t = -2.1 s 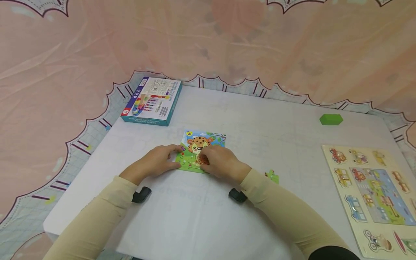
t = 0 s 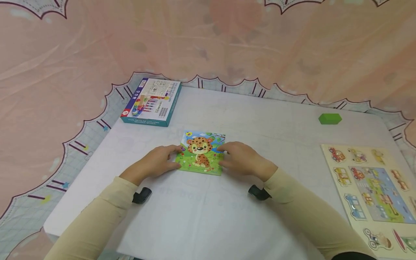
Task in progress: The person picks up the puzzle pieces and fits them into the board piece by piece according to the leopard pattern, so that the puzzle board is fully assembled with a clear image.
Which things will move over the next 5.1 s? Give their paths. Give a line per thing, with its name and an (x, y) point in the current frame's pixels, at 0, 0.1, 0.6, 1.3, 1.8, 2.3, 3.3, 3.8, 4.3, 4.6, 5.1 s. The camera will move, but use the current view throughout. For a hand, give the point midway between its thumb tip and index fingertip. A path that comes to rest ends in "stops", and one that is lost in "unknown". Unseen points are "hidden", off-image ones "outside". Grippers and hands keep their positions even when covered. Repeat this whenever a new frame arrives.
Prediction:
leopard puzzle board: (201, 152) (201, 152) (201, 152) (201, 152) (203, 149) (206, 145) (207, 142) stops
green jigsaw piece: (272, 177) (272, 177) (272, 177) (271, 177) (272, 177) (268, 172) (243, 164) (226, 157) (222, 153) stops
left hand: (178, 158) (178, 157) (178, 158) (178, 159) (180, 155) (183, 151) (185, 148) stops
right hand: (214, 157) (219, 157) (243, 161) (264, 171) (267, 174) (266, 172) (241, 164) (225, 157) (219, 154) (218, 154) (217, 151)

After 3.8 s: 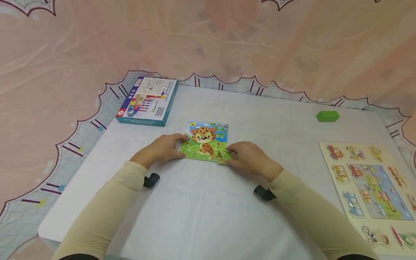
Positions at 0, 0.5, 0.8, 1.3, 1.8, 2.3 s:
right hand: (223, 156) (217, 153) (216, 153) (214, 151) (214, 152) (213, 148)

